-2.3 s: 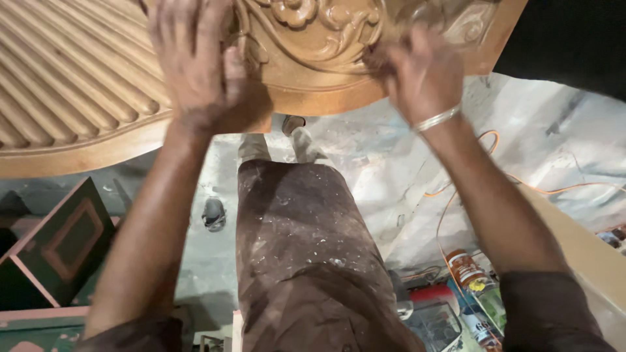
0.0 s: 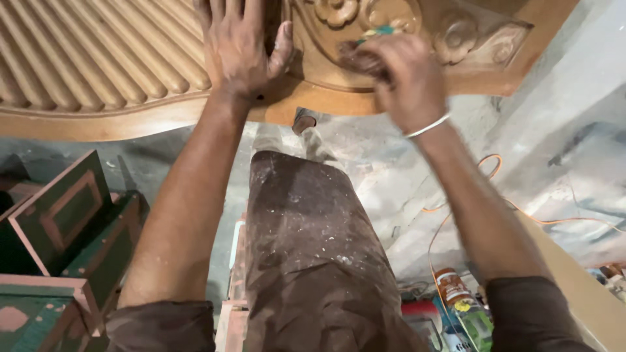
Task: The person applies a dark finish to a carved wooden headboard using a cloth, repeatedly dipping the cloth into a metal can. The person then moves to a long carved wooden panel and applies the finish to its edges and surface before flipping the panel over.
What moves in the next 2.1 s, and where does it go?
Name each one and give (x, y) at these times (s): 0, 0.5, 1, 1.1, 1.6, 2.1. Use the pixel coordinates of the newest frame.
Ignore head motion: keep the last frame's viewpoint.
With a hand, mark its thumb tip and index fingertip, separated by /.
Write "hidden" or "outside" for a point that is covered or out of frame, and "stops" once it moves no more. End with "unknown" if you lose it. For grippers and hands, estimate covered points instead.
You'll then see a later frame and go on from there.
stained yellow and teal cloth: (370, 53) (344, 43) (442, 63) (442, 66) (464, 66) (592, 48)
right hand: (396, 59)/(382, 28) (351, 85)/(332, 63) (433, 92)/(425, 71) (439, 93)/(431, 70) (444, 86)/(443, 58) (616, 43)/(604, 9)

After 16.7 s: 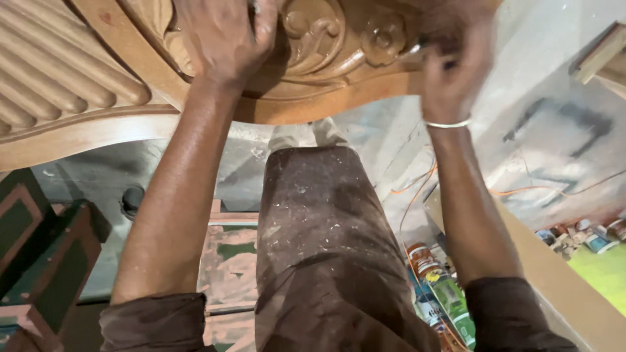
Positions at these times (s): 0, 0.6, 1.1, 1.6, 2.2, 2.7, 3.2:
stained yellow and teal cloth: (442, 31) (422, 39) (342, 50) (321, 63) (347, 22) outside (388, 25)
right hand: (420, 41)/(431, 3) (414, 63)/(425, 20) (363, 62)/(356, 29) (334, 59)/(350, 29) (371, 45)/(356, 9) (306, 32)/outside (389, 28)/outside

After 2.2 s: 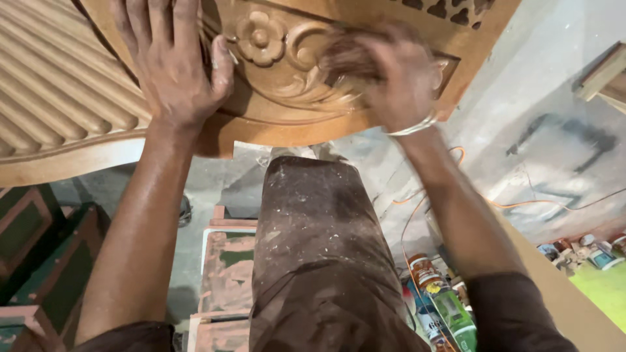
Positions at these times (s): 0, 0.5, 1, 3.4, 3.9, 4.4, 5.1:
stained yellow and teal cloth: (354, 57) (306, 33) (391, 63) (447, 115) (458, 39) outside (334, 101)
left hand: (220, 38)/outside (142, 34)/(121, 0) (113, 28)/outside unknown
right hand: (376, 77)/(363, 46) (316, 66)/(307, 17) (393, 65)/(381, 40) (450, 132)/(440, 105) (474, 72)/(473, 29) outside (358, 58)/(347, 33)

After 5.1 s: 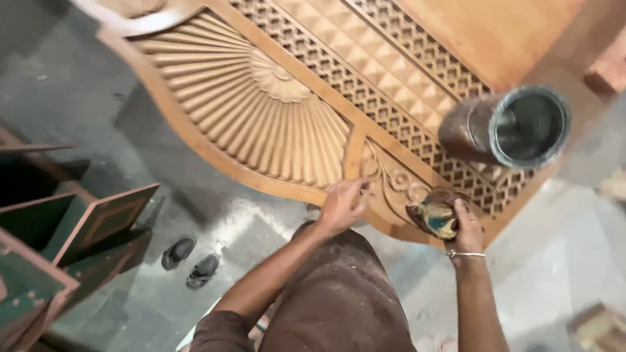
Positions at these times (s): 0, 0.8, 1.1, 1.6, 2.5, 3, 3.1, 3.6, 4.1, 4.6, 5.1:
stained yellow and teal cloth: (438, 214) (408, 228) (448, 209) (532, 232) (553, 235) (297, 198) (228, 200) (95, 173) outside outside hidden
open metal can: (507, 129) (507, 129) (507, 129) (507, 129) (478, 136) (299, 174) (257, 180) (99, 183) (13, 76) outside outside
left hand: (365, 194)/(366, 180) (349, 216)/(349, 206) (363, 210)/(363, 203) (448, 150)/(441, 142) (452, 152)/(439, 127) (277, 189)/(259, 162) (237, 196)/(216, 170) (92, 203)/(65, 189) (2, 101)/outside outside outside
right hand: (458, 201)/(451, 193) (432, 219)/(407, 210) (459, 222)/(448, 200) (554, 243)/(522, 218) (552, 255)/(549, 223) (303, 211)/(296, 182) (240, 214)/(231, 191) (106, 184)/(100, 177) (9, 78)/(12, 77) outside outside

